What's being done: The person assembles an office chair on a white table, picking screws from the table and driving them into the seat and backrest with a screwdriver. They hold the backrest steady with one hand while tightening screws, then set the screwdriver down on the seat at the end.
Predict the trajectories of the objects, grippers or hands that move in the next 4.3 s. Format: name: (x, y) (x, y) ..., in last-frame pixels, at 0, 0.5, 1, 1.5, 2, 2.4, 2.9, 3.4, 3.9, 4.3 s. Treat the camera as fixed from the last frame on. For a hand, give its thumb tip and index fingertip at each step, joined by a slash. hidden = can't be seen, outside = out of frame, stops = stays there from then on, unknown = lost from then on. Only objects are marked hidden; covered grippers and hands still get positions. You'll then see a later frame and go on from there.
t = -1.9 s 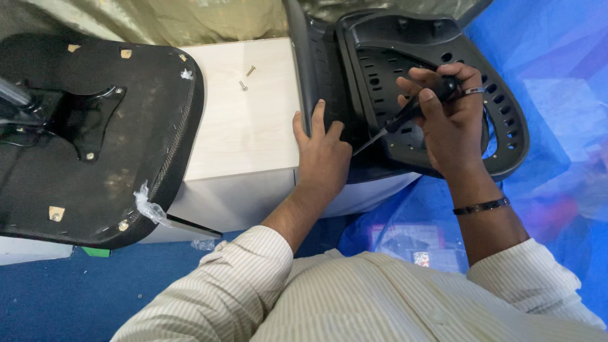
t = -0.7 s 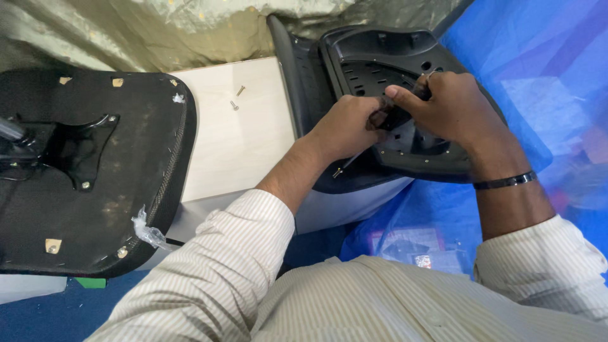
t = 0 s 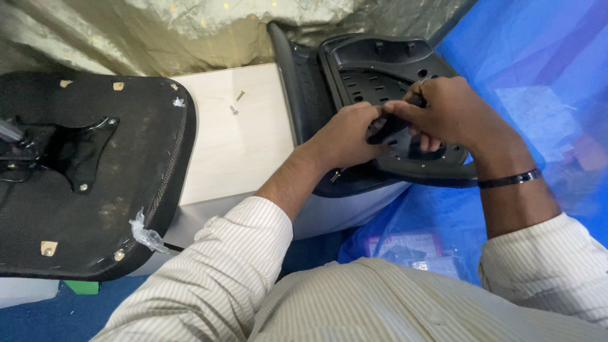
left hand: (384, 148)/(380, 125) (378, 141)/(382, 119) (369, 145)/(383, 122) (376, 153)/(379, 122) (380, 143)/(377, 127) (380, 142)/(374, 131) (384, 156)/(374, 136) (385, 144)/(386, 132) (385, 158)/(383, 136) (381, 140)/(382, 123)
right hand: (396, 112)/(413, 121) (395, 106)/(410, 107) (395, 110)/(394, 91) (390, 100)/(399, 99) (385, 112)/(392, 101) (389, 113)/(389, 92) (385, 113)/(395, 109) (397, 122)/(398, 104) (400, 120)/(400, 104) (398, 113)/(402, 98)

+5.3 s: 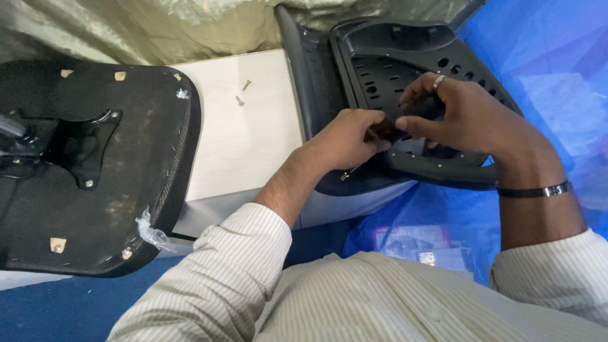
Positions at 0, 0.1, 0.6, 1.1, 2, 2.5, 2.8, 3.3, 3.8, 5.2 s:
left hand: (387, 144)/(386, 132) (383, 141)/(389, 124) (382, 157)/(380, 131) (391, 143)/(394, 126) (403, 143)/(388, 116) (400, 142)/(386, 121) (396, 158)/(384, 132) (391, 153)/(395, 125) (388, 153)/(391, 124) (258, 146)/(234, 133)
right hand: (406, 121)/(411, 107) (402, 127)/(403, 97) (400, 117)/(416, 101) (397, 129)/(405, 110) (385, 111)/(409, 93) (399, 114)/(400, 93) (400, 113)/(425, 106) (398, 114)/(429, 93) (407, 112)/(419, 95) (400, 131)/(411, 120)

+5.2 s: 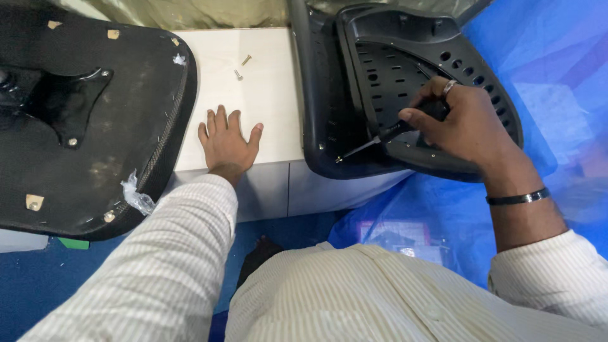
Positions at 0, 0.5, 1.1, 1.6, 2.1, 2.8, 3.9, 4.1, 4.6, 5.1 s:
black-handled screwdriver: (391, 131) (393, 131) (393, 132) (390, 129) (388, 125) (384, 122) (380, 127) stops
left hand: (259, 127)/(235, 112) (250, 129)/(236, 115) (253, 132)/(237, 117) (255, 130)/(246, 122) (296, 153)/(324, 167) (341, 163)/(334, 165) (388, 144)/(377, 125) (383, 139)/(381, 120) (378, 143)/(371, 122) (378, 144)/(380, 118)
right hand: (408, 119)/(419, 109) (409, 127)/(413, 107) (405, 120)/(412, 99) (403, 116)/(416, 98) (400, 120)/(406, 97) (396, 119)/(404, 91) (388, 116)/(406, 102) (387, 111)/(391, 94) (391, 111)/(403, 101) (388, 111)/(409, 106)

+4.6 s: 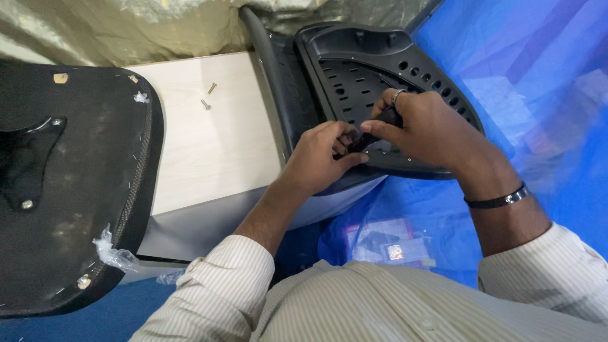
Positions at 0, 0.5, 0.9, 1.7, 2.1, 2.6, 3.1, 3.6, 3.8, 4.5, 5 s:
left hand: (362, 160)/(352, 139) (362, 161)/(360, 135) (361, 165)/(357, 143) (361, 166)/(359, 140) (363, 164)/(360, 140) (368, 173)/(358, 140) (367, 173)/(358, 139) (361, 160)/(358, 136) (367, 172)/(359, 140) (360, 161)/(357, 140) (363, 169)/(356, 141)
right hand: (371, 128)/(381, 117) (369, 129)/(388, 121) (370, 129)/(383, 120) (375, 131)/(379, 116) (375, 141)/(375, 116) (385, 147)/(378, 123) (380, 136)/(384, 119) (376, 139)/(373, 112) (381, 133)/(392, 124) (384, 139)/(381, 119) (378, 137)/(387, 122)

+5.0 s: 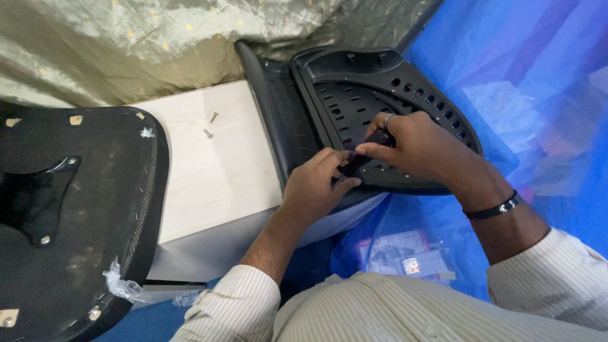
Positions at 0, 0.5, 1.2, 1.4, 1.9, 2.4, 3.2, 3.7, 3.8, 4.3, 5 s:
black-handled screwdriver: (355, 163) (355, 160) (355, 165) (354, 164) (359, 167) (361, 160) (351, 159) (346, 160) (345, 156) (340, 118) (279, 129)
small silver screw: (208, 133) (208, 133) (208, 133) (208, 133) (208, 133) (208, 133) (208, 133) (208, 133) (208, 133) (206, 141) (182, 103)
left hand: (357, 185)/(348, 158) (354, 174)/(353, 153) (357, 183)/(350, 160) (359, 182)/(351, 155) (354, 187)/(355, 164) (363, 183)/(353, 148) (354, 179)/(342, 167) (294, 140)/(288, 136) (262, 132)/(257, 128) (211, 145)/(206, 138) (191, 104)/(185, 108)
right hand: (367, 153)/(376, 138) (370, 158)/(368, 135) (368, 157)/(371, 138) (372, 156)/(369, 135) (374, 156)/(376, 138) (374, 143)/(388, 136) (358, 159)/(368, 135) (337, 151)/(362, 130) (334, 143)/(362, 128) (313, 98)/(317, 97) (262, 140)/(284, 132)

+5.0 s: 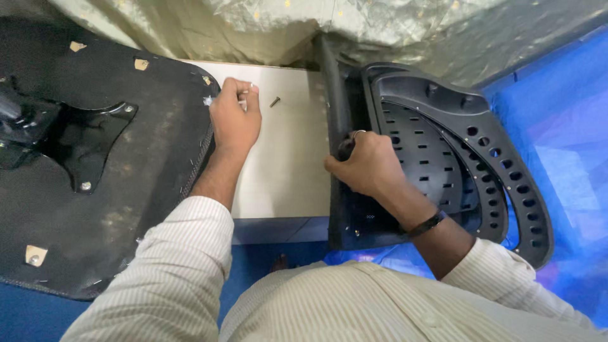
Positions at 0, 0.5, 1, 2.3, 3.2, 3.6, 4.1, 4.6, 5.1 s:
black-handled screwdriver: (347, 152) (316, 163) (328, 147) (320, 42) outside outside outside outside outside
black perforated plastic chair backrest: (423, 160) (400, 168) (396, 159) (395, 174) stops
small silver screw: (251, 86) (282, 60) (308, 39) hidden (312, 45) stops
left hand: (256, 87)/(248, 89) (302, 26)/(297, 27) (311, 31)/(307, 32) (299, 43)/(300, 40) (305, 49)/(308, 43) (304, 47)/(309, 42) (304, 47)/(306, 38) (311, 55)/(308, 52) (312, 56)/(306, 53)
right hand: (326, 160)/(349, 155) (295, 175)/(321, 169) (304, 160)/(325, 138) (306, 46)/(323, 50) outside outside outside outside outside

